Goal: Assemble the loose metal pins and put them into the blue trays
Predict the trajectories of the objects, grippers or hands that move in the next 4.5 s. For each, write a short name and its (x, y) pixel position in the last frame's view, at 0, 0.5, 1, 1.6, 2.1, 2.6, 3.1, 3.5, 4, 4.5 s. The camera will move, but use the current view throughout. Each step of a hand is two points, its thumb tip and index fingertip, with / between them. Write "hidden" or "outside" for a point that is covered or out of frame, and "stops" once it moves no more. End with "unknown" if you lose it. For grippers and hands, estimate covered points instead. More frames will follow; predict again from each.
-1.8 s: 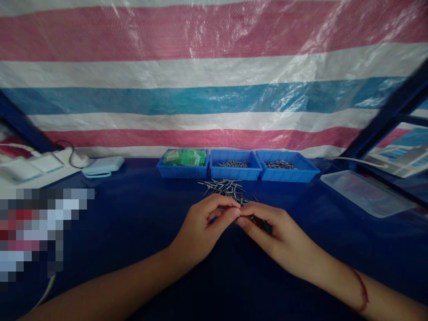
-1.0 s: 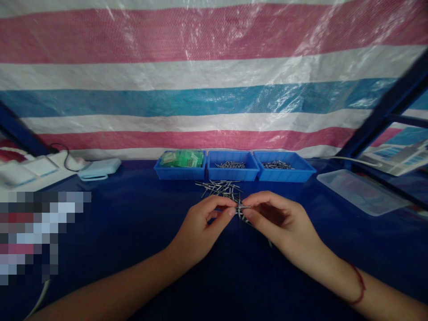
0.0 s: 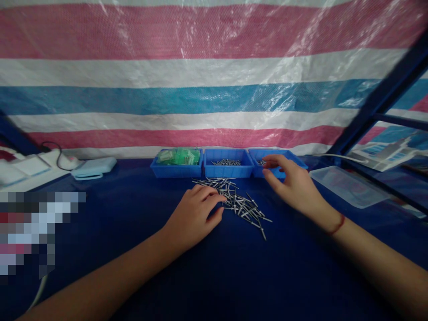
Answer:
silver metal pin: hidden (228, 209) (231, 203) (230, 207) (232, 203) (236, 204) (279, 156) hidden hidden hidden
left hand: (221, 208)/(228, 202) (221, 207)/(221, 209) (228, 205)/(229, 193) (227, 204)/(231, 205) (225, 204)/(232, 201) (229, 207)/(234, 207) (223, 202)/(225, 185) (205, 190)/(209, 182) (206, 195)/(203, 198) (229, 210)/(230, 210)
right hand: (266, 171)/(262, 161) (237, 212)/(232, 208) (236, 209)/(229, 206) (233, 214)/(228, 211) (237, 208)/(234, 205) (240, 207)/(238, 203) (279, 159)/(281, 156) (258, 180)/(256, 178) (245, 199)/(240, 203) (236, 209)/(231, 215)

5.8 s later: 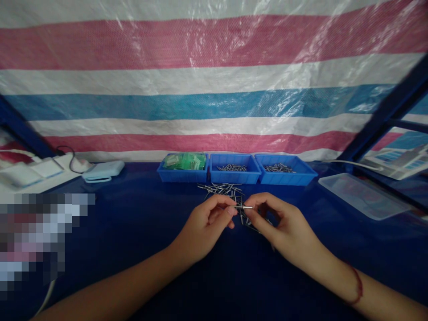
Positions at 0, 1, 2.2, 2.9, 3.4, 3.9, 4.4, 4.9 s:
silver metal pin: hidden hidden (238, 207) (241, 212) (241, 214) (235, 213) (253, 179) hidden
left hand: (234, 210)/(236, 209) (221, 204)/(222, 198) (230, 208)/(238, 205) (237, 217)/(240, 212) (240, 220)/(241, 220) (239, 218)/(238, 215) (235, 217)/(240, 200) (242, 233)/(247, 235)
right hand: (247, 211)/(245, 212) (267, 181)/(266, 175) (247, 214)/(238, 209) (248, 216)/(244, 214) (247, 217)/(243, 217) (248, 216)/(244, 214) (267, 186)/(262, 187) (268, 183)/(265, 178)

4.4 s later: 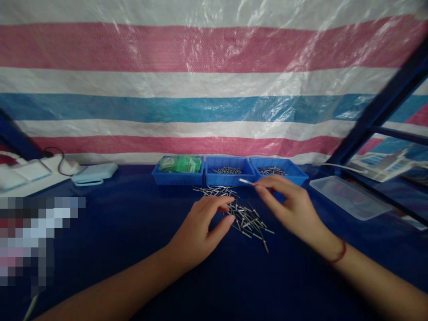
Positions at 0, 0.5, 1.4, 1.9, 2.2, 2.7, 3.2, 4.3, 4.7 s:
silver metal pin: hidden hidden (232, 214) (233, 215) (233, 215) (228, 213) (268, 165) hidden hidden
left hand: (230, 219)/(235, 203) (237, 235)/(242, 237) (228, 216)/(228, 219) (232, 220)/(234, 222) (233, 220)/(234, 220) (230, 217)/(231, 216) (229, 218)/(233, 210) (227, 199)/(231, 194) (232, 197)/(232, 195)
right hand: (261, 188)/(256, 189) (262, 185)/(259, 181) (238, 217)/(232, 215) (238, 217)/(233, 217) (239, 217)/(233, 216) (239, 215)/(235, 215) (277, 170)/(277, 173) (241, 195)/(239, 199) (238, 196)/(236, 197)

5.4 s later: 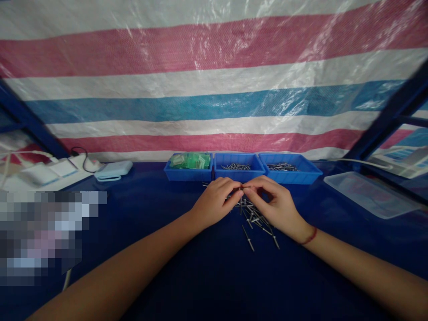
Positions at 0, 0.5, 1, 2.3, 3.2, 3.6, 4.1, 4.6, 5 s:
silver metal pin: (241, 187) (237, 186) (266, 158) hidden hidden hidden hidden hidden hidden
left hand: (243, 193)/(244, 192) (240, 190)/(241, 188) (238, 189)/(239, 186) (237, 202)/(242, 199) (241, 195)/(244, 192) (244, 194)/(246, 194) (242, 193)/(247, 193) (240, 192)/(244, 192) (236, 190)/(240, 186)
right hand: (246, 191)/(244, 190) (246, 190)/(243, 189) (273, 166)/(272, 173) (252, 194)/(252, 198) (246, 203)/(247, 206) (246, 203)/(247, 206) (248, 199)/(247, 204) (253, 195)/(250, 197) (284, 161)/(286, 171)

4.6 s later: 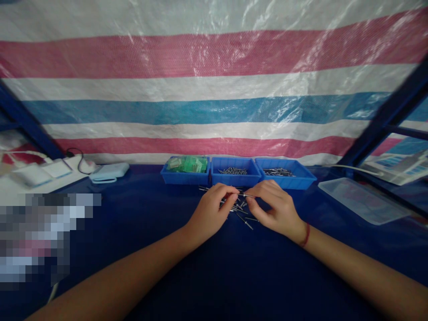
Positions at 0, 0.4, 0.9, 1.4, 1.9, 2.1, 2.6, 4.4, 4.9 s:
left hand: (236, 196)/(239, 196) (232, 194)/(236, 190) (245, 217)/(246, 217) (239, 202)/(240, 203) (237, 198)/(240, 195) (237, 198)/(240, 196) (237, 198)/(240, 195) (172, 295)/(183, 296) outside/(1, 241)
right hand: (249, 200)/(246, 202) (279, 166)/(281, 176) (251, 193)/(252, 192) (247, 202)/(242, 200) (243, 205)/(241, 206) (242, 206)/(242, 208) (245, 198)/(243, 199) stops

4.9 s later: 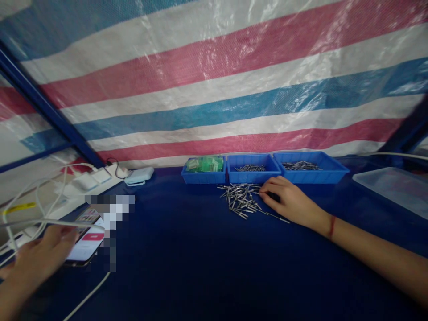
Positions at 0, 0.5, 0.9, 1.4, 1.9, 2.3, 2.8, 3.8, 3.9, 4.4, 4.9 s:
silver metal pin: (257, 193) (262, 188) (260, 188) (255, 195) (252, 201) (252, 198) (256, 196) hidden hidden hidden hidden
silver metal pin: (280, 218) (280, 218) (280, 218) hidden hidden hidden hidden (269, 214) (271, 215) (259, 208) (256, 210)
left hand: (72, 226)/(77, 230) (173, 274)/(189, 253) (259, 209)/(257, 193) (248, 198)/(247, 195) (247, 200)/(249, 199) (246, 199)/(249, 196) (246, 198)/(250, 197) (243, 213)/(249, 209) (243, 213)/(250, 210) (252, 209)/(254, 195) (254, 211)/(256, 209)
right hand: (262, 195)/(260, 197) (267, 188)/(269, 192) (268, 187)/(266, 192) (261, 197)/(258, 200) (256, 208)/(255, 215) (256, 204)/(253, 205) (263, 203)/(258, 199) (275, 214)/(284, 218) (277, 216)/(284, 222) (262, 212)/(265, 219) (255, 215)/(256, 221)

